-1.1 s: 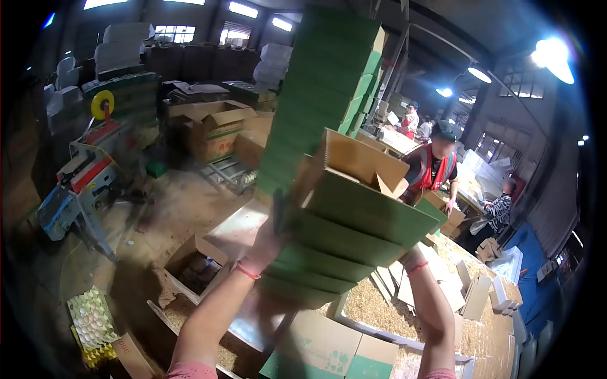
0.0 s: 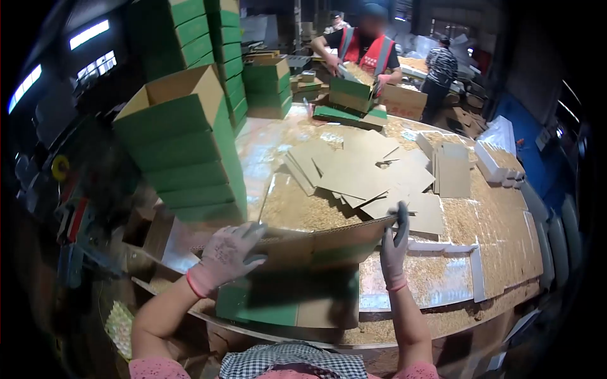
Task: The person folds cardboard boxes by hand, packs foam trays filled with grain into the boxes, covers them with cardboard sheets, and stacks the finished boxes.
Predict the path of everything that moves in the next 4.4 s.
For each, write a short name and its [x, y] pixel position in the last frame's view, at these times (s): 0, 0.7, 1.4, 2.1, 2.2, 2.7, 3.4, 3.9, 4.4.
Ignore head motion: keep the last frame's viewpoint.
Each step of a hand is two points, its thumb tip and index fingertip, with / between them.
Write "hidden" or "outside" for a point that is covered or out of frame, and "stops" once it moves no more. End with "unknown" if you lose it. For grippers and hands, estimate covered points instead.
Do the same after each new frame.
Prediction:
green cardboard box: [318, 246] [297, 266] [280, 269] [299, 271] [297, 267] [294, 265] [297, 322] [298, 282] [296, 275]
grain-filled white foam tray: hidden hidden [397, 232] [397, 232] [405, 236] [436, 260] [350, 273] [294, 282] [294, 282]
brown cardboard sheet: [396, 188] [396, 188] [396, 188] [396, 188] [396, 188] [396, 188] [396, 188] [396, 188] [377, 172]
left hand: [260, 262]/[260, 220] [320, 313]/[349, 297] [253, 265]/[253, 225] [253, 252]/[251, 232] [255, 248]/[248, 230] [252, 242]/[247, 225] [291, 245]/[312, 222] [247, 236]/[254, 221] [266, 210]/[266, 206]
right hand: [374, 232]/[382, 212] [324, 232]/[329, 211] [337, 306]/[332, 295] [431, 244]/[441, 248] [424, 239]/[435, 244] [439, 281]/[451, 284] [397, 291]/[414, 260] [332, 250]/[341, 244] [396, 183]/[395, 182]

